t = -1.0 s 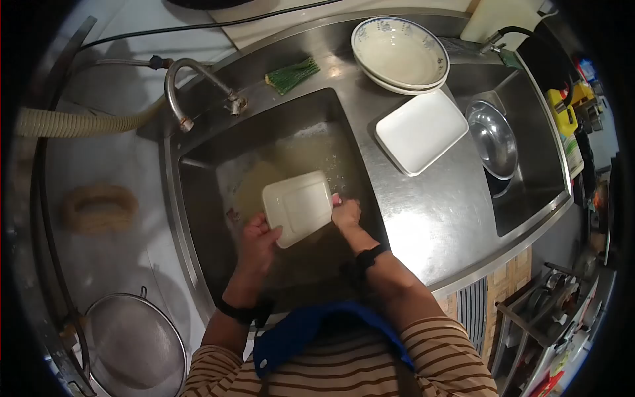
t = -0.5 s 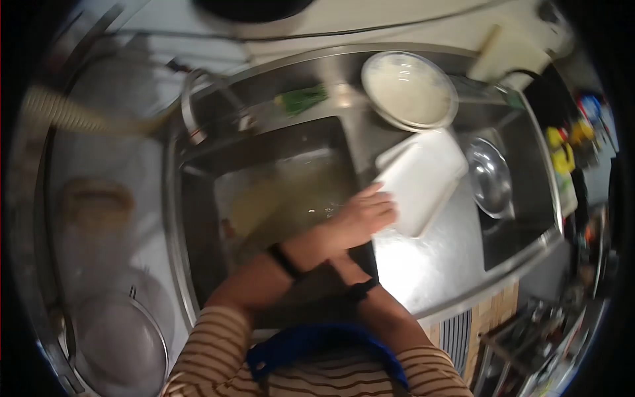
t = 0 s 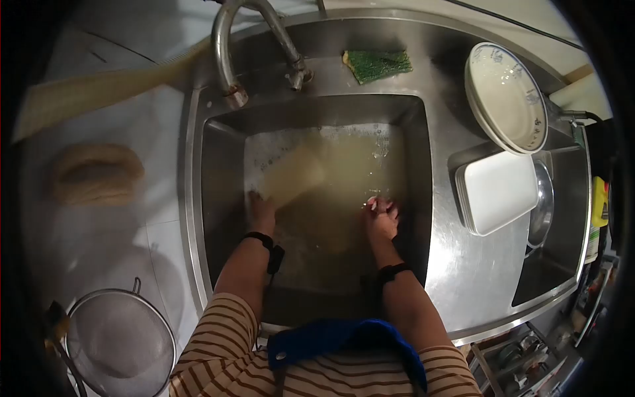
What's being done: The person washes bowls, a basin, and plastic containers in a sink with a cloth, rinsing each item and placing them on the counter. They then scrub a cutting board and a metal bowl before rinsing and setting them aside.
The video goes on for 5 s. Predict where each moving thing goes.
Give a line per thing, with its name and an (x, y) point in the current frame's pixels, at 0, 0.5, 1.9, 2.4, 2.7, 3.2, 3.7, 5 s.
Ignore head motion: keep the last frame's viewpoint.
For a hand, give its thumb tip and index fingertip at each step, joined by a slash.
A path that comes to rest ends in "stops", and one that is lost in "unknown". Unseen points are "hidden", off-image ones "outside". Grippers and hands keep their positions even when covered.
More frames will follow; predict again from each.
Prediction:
white rectangular plastic tray: (293, 175) (309, 169) (350, 196) (354, 228) (362, 201) (335, 212) (329, 201) (359, 225)
pink and purple dishcloth: (372, 204) (362, 223) (343, 209) (388, 197) (354, 204) (369, 208) (341, 237) (355, 209)
left hand: (271, 195)/(261, 188) (294, 194)/(292, 193) (329, 212)/(327, 202) (334, 221)/(334, 215) (320, 202)/(331, 199) (309, 199)/(315, 194) (297, 188)/(305, 191) (328, 226)/(330, 218)
right hand: (370, 205)/(378, 200) (369, 213)/(370, 210) (330, 222)/(335, 207) (360, 186)/(365, 183) (331, 217)/(334, 205) (341, 231)/(344, 217) (342, 212)/(342, 211) (330, 218)/(334, 208)

